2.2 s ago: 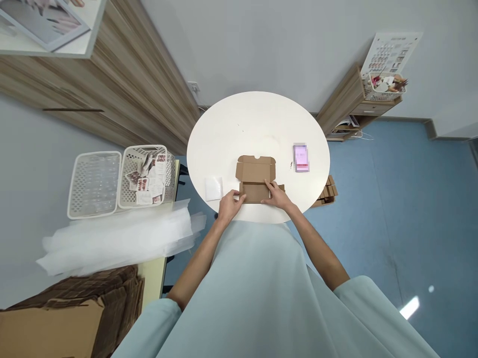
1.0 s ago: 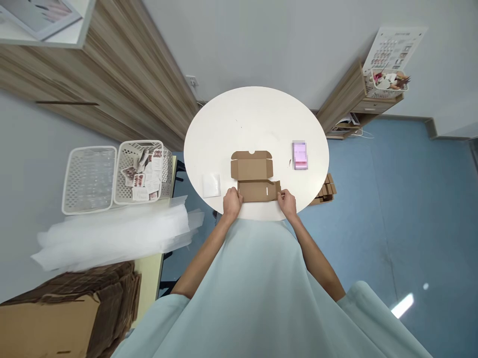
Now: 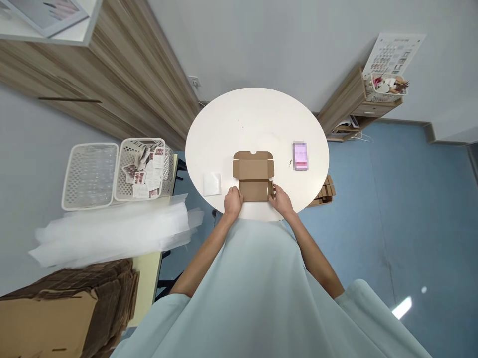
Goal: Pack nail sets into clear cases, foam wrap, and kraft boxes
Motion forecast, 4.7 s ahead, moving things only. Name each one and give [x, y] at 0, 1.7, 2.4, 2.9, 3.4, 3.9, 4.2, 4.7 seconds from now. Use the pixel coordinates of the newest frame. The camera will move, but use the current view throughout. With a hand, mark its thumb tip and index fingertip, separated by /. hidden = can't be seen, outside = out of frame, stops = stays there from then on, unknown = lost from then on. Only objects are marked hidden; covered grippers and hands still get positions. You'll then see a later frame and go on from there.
white foam-wrapped packet: [212, 183] hidden [241, 184] [257, 191] stops
right hand: [270, 197]/[271, 186] [274, 189]/[276, 194] [263, 186]/[265, 173] [263, 189]/[263, 184] [261, 194]/[259, 195] [269, 167]/[274, 161] [266, 164]/[274, 153] [270, 171]/[271, 160]

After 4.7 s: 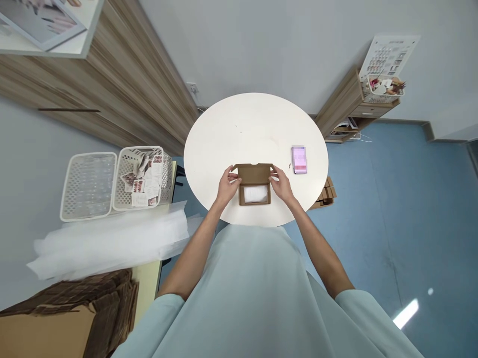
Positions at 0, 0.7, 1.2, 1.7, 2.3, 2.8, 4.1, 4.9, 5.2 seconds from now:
small kraft cardboard box: [255, 184] [256, 194] [256, 195] [256, 199] stops
left hand: [240, 179]/[233, 165] [243, 205]/[240, 192] [239, 206]/[242, 195] [244, 214]/[246, 204] [241, 210]/[244, 212] [244, 214]/[246, 215] [242, 205]/[243, 206] [243, 202]/[243, 197] [244, 202]/[242, 197]
right hand: [270, 176]/[270, 165] [274, 202]/[272, 189] [275, 205]/[270, 194] [271, 213]/[271, 206] [273, 207]/[271, 215] [275, 210]/[271, 211] [275, 203]/[271, 201] [275, 201]/[273, 195] [275, 201]/[274, 196]

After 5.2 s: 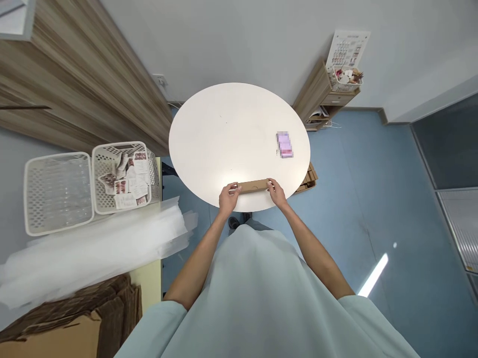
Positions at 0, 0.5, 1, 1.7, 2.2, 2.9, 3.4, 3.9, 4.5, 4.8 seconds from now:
small kraft cardboard box: [252, 186] [254, 195] [265, 195] [310, 188] [327, 181] [320, 187] [306, 190] [300, 186] stops
left hand: [240, 186]/[238, 183] [243, 199]/[238, 195] [268, 200]/[262, 196] [323, 183]/[314, 179] [332, 163]/[327, 165] [325, 178]/[322, 182] [308, 184]/[308, 186] [318, 180]/[316, 181] [346, 167]/[343, 170] [360, 164]/[352, 166]
right hand: [268, 182]/[266, 179] [270, 197]/[268, 193] [292, 196]/[286, 191] [339, 188]/[332, 186] [352, 171]/[346, 173] [332, 178]/[333, 179] [313, 182]/[315, 183] [322, 181]/[322, 183] [351, 167]/[349, 168] [361, 161]/[356, 163]

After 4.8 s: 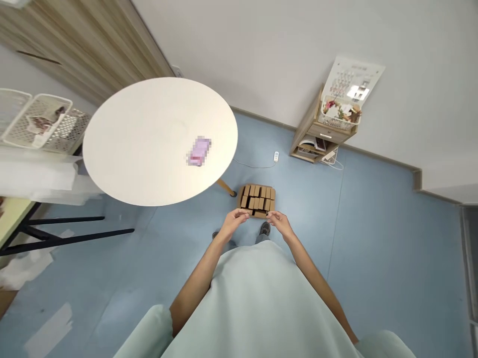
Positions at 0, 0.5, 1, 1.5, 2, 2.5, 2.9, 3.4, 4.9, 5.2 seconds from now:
white card of press-on nails: hidden hidden hidden hidden hidden hidden outside outside [8, 144] outside
left hand: [250, 215]/[248, 215] [124, 235]/[132, 235] [12, 235]/[36, 235] outside outside [38, 145]/[41, 140] [1, 131]/[12, 134] outside outside/[19, 135] outside/[14, 133]
right hand: [267, 214]/[267, 215] [175, 219]/[185, 215] [63, 210]/[88, 209] [7, 162]/[32, 167] outside/[6, 151] outside outside outside [2, 148]/[22, 157] outside/[11, 156]

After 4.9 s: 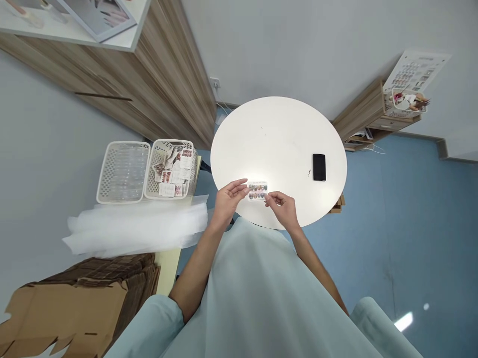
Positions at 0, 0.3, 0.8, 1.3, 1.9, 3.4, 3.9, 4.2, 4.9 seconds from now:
white card of press-on nails: [258, 191] [257, 193] [254, 194] [251, 190] [253, 200] [253, 197] [245, 199] [248, 197] [243, 197]
left hand: [250, 189]/[247, 181] [249, 190]/[249, 179] [253, 191]/[256, 184] [247, 190]/[244, 185] [247, 202]/[254, 189] [247, 204]/[242, 192] [240, 197]/[237, 197] [242, 199]/[238, 186] [238, 188]/[240, 188]
right hand: [266, 195]/[265, 200] [265, 196]/[264, 200] [257, 196]/[256, 200] [257, 197]/[259, 202] [260, 201]/[259, 207] [260, 196]/[262, 196] [256, 206]/[252, 210] [254, 201]/[252, 194] [241, 196]/[245, 202]

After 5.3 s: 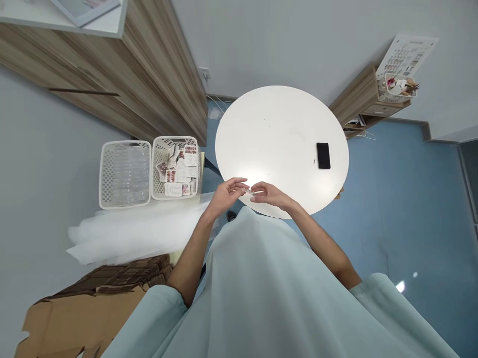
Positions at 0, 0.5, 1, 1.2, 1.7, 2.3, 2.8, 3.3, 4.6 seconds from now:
white card of press-on nails: [249, 191] [235, 186] stops
left hand: [248, 189]/[247, 180] [231, 192]/[231, 183] [242, 189]/[242, 181] [261, 186]/[261, 178] [286, 183]/[283, 178] [266, 187]/[262, 183] [156, 196]/[151, 190] [142, 195]/[122, 191] [283, 195]/[270, 166]
right hand: [250, 199]/[251, 190] [242, 192]/[234, 176] [255, 186]/[251, 171] [279, 178]/[279, 164] [318, 156]/[321, 147] [309, 154]/[312, 145] [236, 169]/[235, 154] [189, 186]/[186, 169] [280, 198]/[277, 179]

